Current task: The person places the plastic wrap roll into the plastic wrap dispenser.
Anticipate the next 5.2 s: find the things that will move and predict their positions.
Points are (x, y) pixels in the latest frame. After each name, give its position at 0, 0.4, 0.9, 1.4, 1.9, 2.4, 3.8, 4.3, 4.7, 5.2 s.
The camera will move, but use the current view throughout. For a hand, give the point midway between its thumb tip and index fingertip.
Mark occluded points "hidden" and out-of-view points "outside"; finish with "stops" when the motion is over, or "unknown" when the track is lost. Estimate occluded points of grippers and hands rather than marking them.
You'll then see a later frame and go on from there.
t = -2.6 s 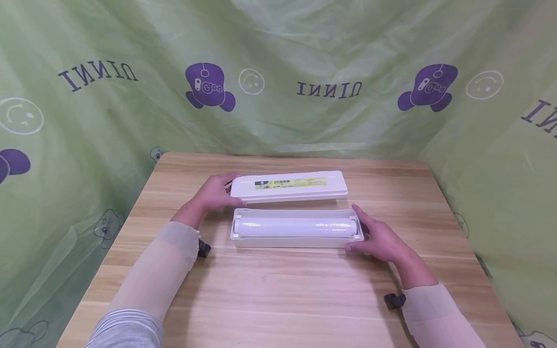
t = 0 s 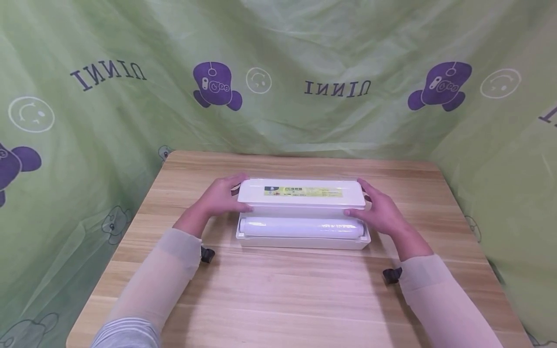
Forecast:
white dispenser lid with yellow label: (301, 193) (303, 194) (304, 198) (304, 202) (303, 207) (303, 210) (304, 219) stops
left hand: (250, 193) (250, 192) (251, 194) (250, 200) (249, 205) (249, 210) (249, 219) (250, 223) stops
right hand: (354, 195) (356, 196) (357, 199) (358, 204) (357, 209) (358, 213) (359, 221) (356, 224) stops

